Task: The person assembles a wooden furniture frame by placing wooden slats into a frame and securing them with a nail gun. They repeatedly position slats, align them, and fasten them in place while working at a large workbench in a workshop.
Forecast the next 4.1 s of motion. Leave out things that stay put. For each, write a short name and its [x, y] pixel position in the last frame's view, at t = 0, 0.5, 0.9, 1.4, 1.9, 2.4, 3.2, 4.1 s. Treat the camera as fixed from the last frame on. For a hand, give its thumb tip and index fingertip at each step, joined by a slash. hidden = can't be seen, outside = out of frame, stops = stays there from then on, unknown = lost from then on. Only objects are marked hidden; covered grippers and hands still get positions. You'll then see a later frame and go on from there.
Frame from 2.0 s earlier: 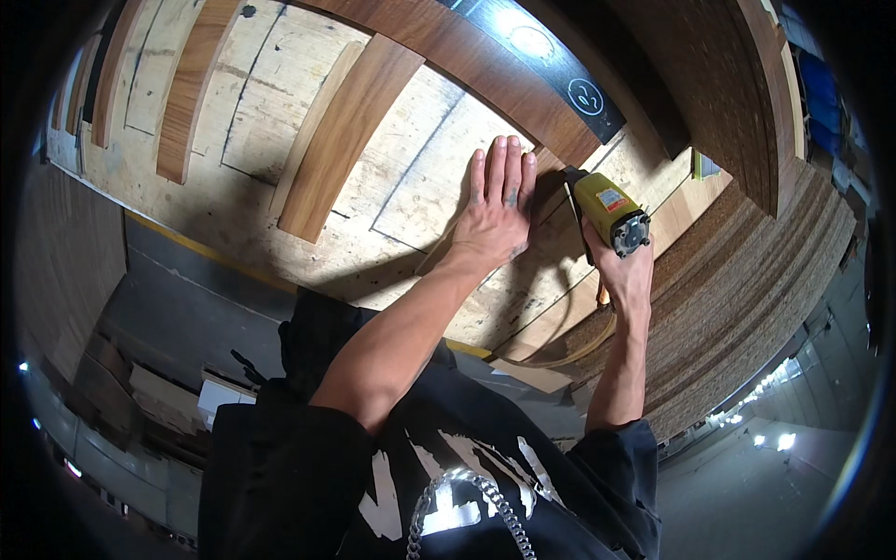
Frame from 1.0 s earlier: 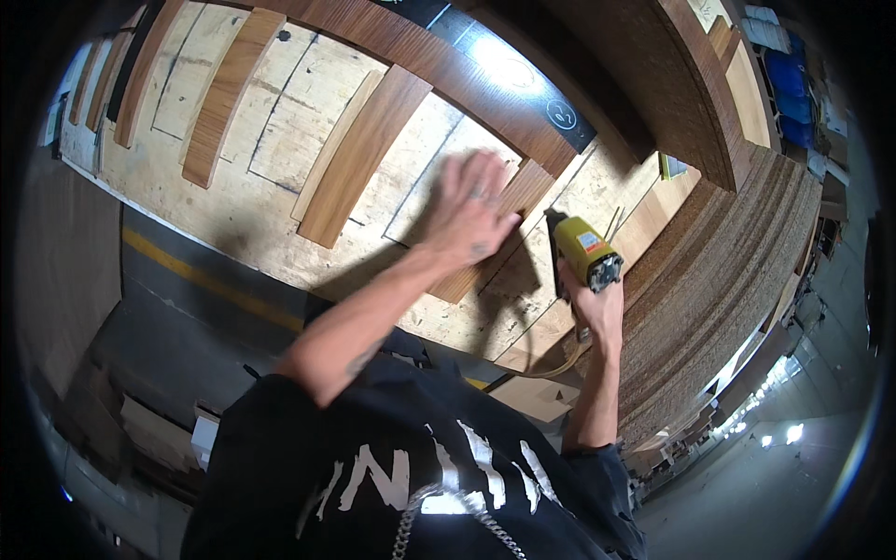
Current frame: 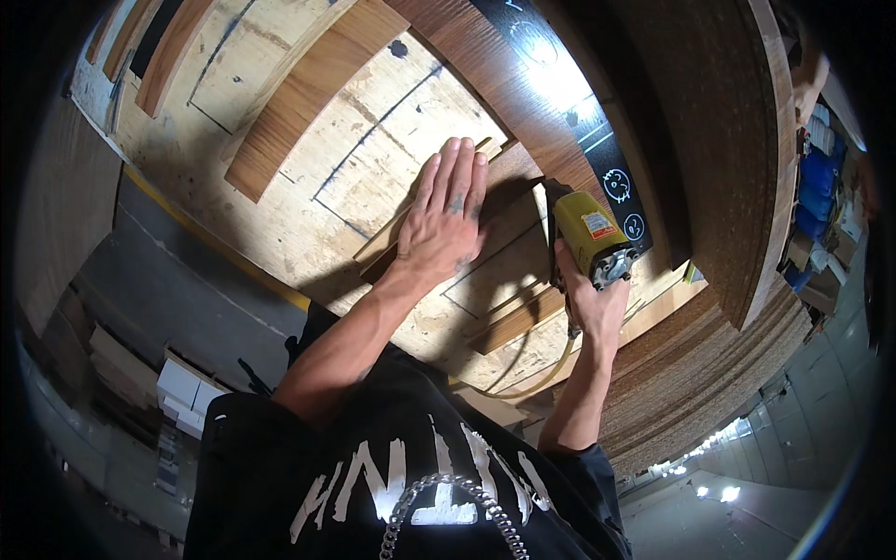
yellow pneumatic nail gun: [589, 238] [582, 226] [580, 223] [579, 203] [549, 208] [521, 171] [482, 85] [417, 88]
left hand: [483, 226]/[479, 155] [488, 219]/[488, 157] [486, 214]/[483, 156] [470, 216]/[480, 154] [453, 174]/[435, 103] [373, 104]/[348, 30] [367, 119]/[362, 41] [372, 84]/[356, 25]
right hand: [561, 243]/[571, 239] [551, 239]/[568, 227] [552, 239]/[569, 226] [553, 219]/[563, 214] [533, 223]/[548, 220] [486, 187]/[514, 185] [437, 104]/[470, 99] [397, 116]/[424, 107]

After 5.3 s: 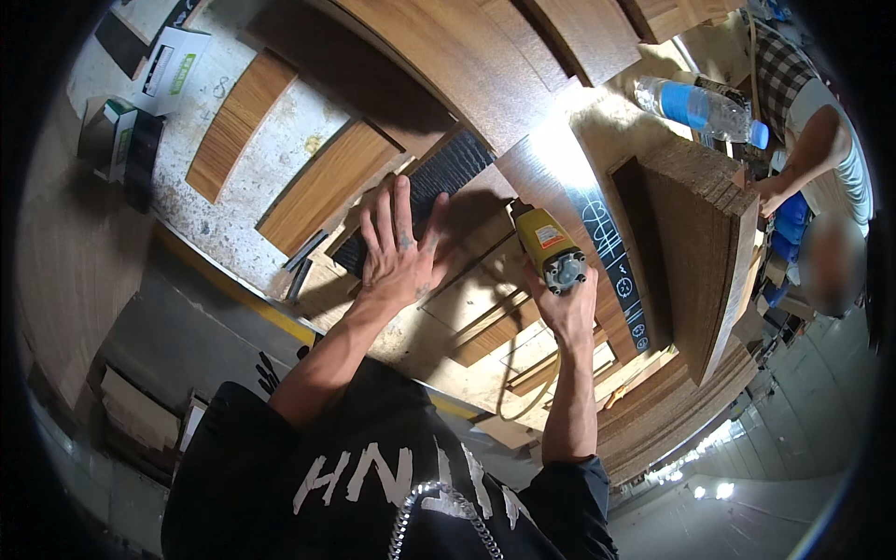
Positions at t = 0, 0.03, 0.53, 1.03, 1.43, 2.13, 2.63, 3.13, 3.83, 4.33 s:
yellow pneumatic nail gun: [547, 248] [549, 249] [553, 243] [554, 245] [547, 227] [535, 342] [536, 476] [487, 537] [484, 521] [443, 469]
left hand: [448, 255]/[443, 195] [449, 256]/[443, 195] [454, 255]/[443, 198] [456, 255]/[441, 199] [443, 251]/[444, 198] [454, 236]/[443, 178] [532, 446]/[514, 434] [474, 552]/[482, 530] [470, 548]/[493, 527] [452, 519]/[456, 491]
right hand: [528, 267]/[543, 256] [528, 267]/[543, 256] [525, 262]/[542, 248] [527, 263]/[547, 246] [522, 248]/[539, 234] [513, 345]/[528, 327] [552, 488]/[547, 472] [491, 536]/[492, 539] [501, 502]/[511, 510] [466, 441]/[466, 428]

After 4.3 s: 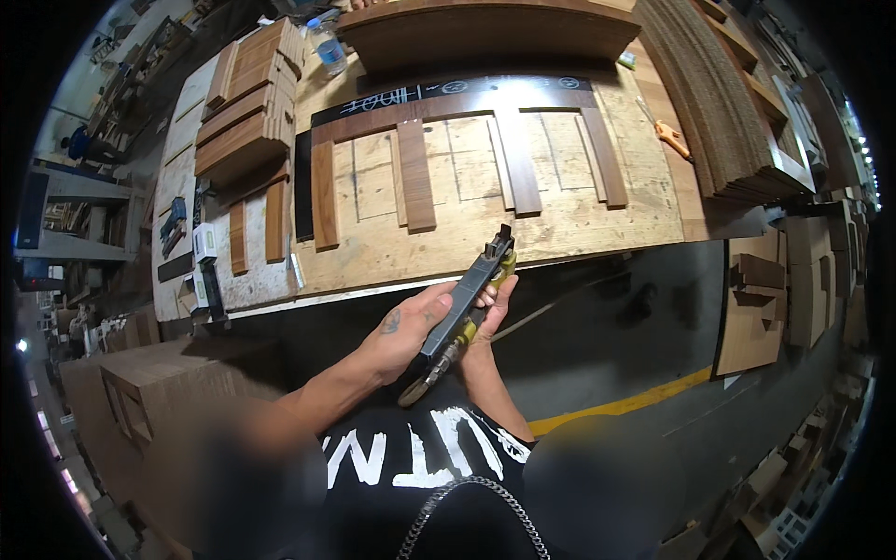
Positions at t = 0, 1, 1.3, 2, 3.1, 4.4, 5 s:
yellow pneumatic nail gun: [473, 297] [418, 270] [413, 270] [415, 278] [405, 249] [616, 269] [650, 148]
strip of metal staples: [297, 269] [295, 250] [300, 247] [402, 246] hidden hidden hidden
left hand: [454, 292]/[484, 290] [314, 264]/[306, 276] [313, 258]/[306, 266] [409, 266]/[390, 251] [269, 193]/[308, 216] [328, 226]/[339, 232] [415, 260]/[415, 261]
right hand: [521, 281]/[486, 260] [519, 260]/[485, 242] [521, 262]/[479, 222] [516, 279]/[462, 270] [519, 262]/[461, 222] [599, 278]/[607, 278] [613, 117]/[618, 111]

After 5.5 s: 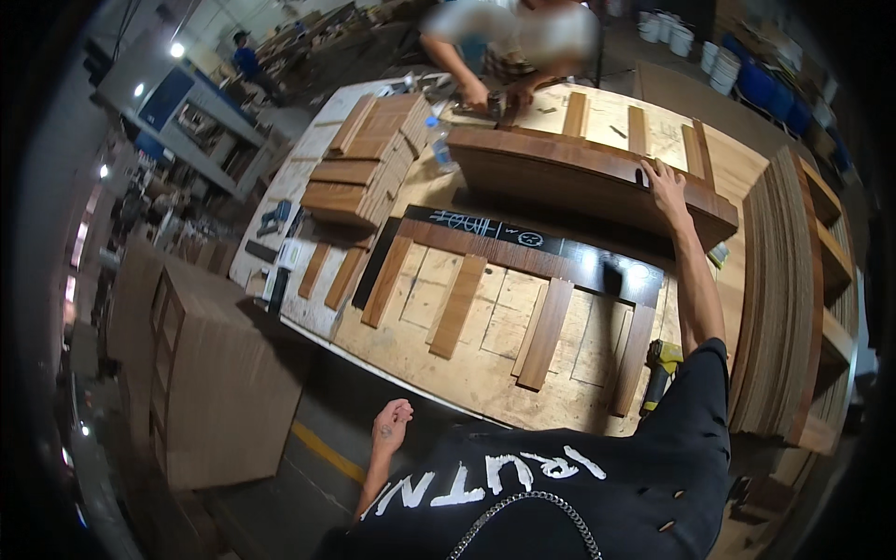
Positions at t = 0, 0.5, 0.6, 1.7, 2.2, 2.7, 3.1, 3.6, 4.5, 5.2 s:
long brown wooden rail: [588, 157] [576, 177] [575, 165] [498, 280] [454, 382] [483, 389] [486, 381] [495, 381] [486, 383] [495, 388]
left hand: [406, 406]/[406, 402] [400, 420]/[399, 418] [405, 420]/[403, 418] [421, 387]/[423, 390] [392, 358]/[388, 366] [369, 335]/[352, 327] [373, 327]/[355, 318] [375, 316]/[373, 312] [371, 318]/[362, 315] [583, 440]/[603, 410]
right hand: [645, 187]/[640, 165] [611, 231]/[615, 237] [611, 229]/[615, 235] [551, 337]/[564, 298] [509, 405]/[510, 377] [604, 433]/[633, 434] [612, 426]/[635, 427] [636, 420]/[653, 417] [633, 418]/[648, 412] [615, 425]/[623, 406]

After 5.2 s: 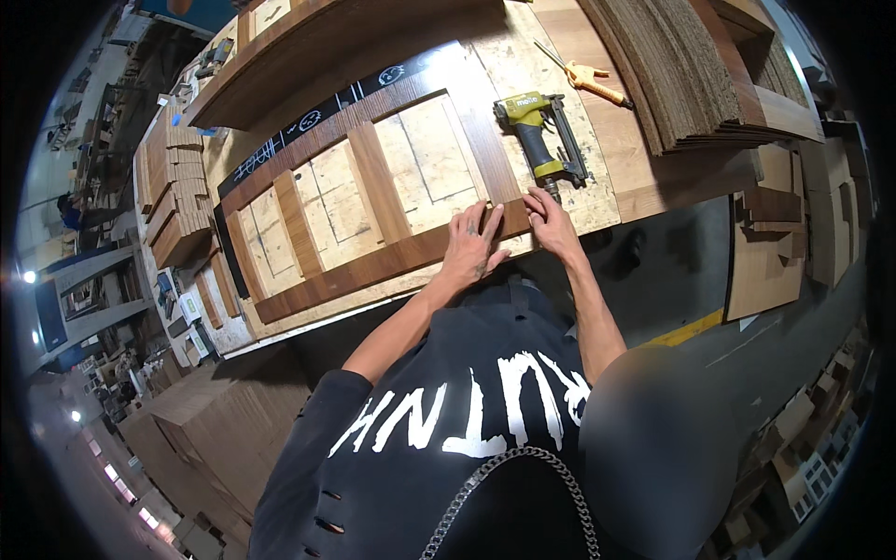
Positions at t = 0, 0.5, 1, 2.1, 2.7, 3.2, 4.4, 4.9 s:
yellow pneumatic nail gun: [539, 136] [539, 136] [539, 136] [539, 136] [539, 136] [539, 136] [565, 179] [553, 200]
left hand: [507, 251]/[501, 207] [512, 240]/[503, 202] [514, 240]/[506, 202] [517, 238]/[509, 203] [517, 238]/[510, 202] [518, 238]/[510, 203] [526, 236]/[514, 200] [527, 236]/[514, 201]
right hand: [535, 214]/[530, 189] [538, 221]/[533, 188] [537, 220]/[530, 192] [540, 221]/[534, 193] [539, 217]/[534, 195] [540, 211]/[535, 196] [575, 195]/[572, 180] [573, 210]/[568, 200]

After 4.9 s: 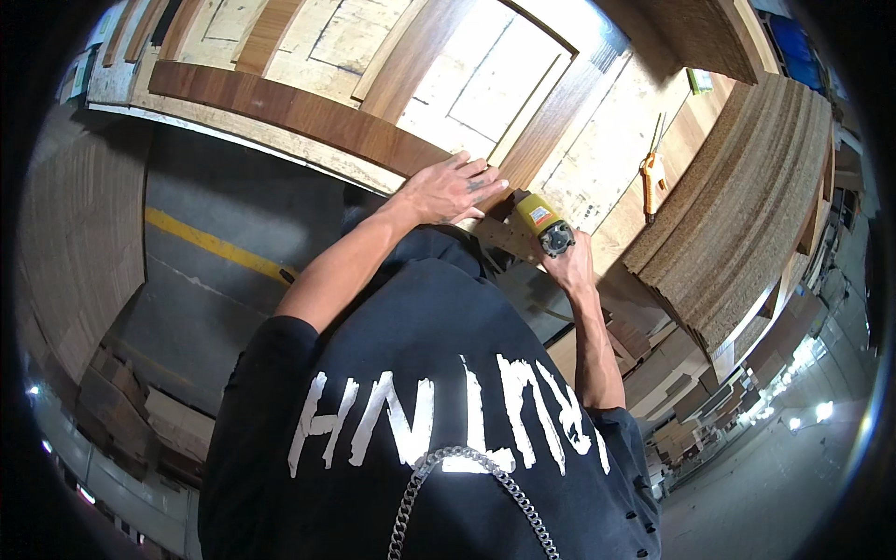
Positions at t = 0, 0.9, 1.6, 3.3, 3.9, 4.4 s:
yellow pneumatic nail gun: [542, 224] [540, 223] [532, 212] [433, 149] [417, 155] [408, 147]
long brown wooden rail: [325, 119] [327, 121] [325, 119] [301, 112] [300, 109] [294, 104]
left hand: [482, 216]/[503, 182] [477, 213]/[498, 171] [470, 207]/[493, 163] [355, 157]/[379, 116] stops
right hand: [541, 240]/[543, 228] [539, 240]/[544, 224] [531, 232]/[536, 216] [415, 166]/[435, 170] [420, 177]/[429, 162] [411, 173]/[423, 155]

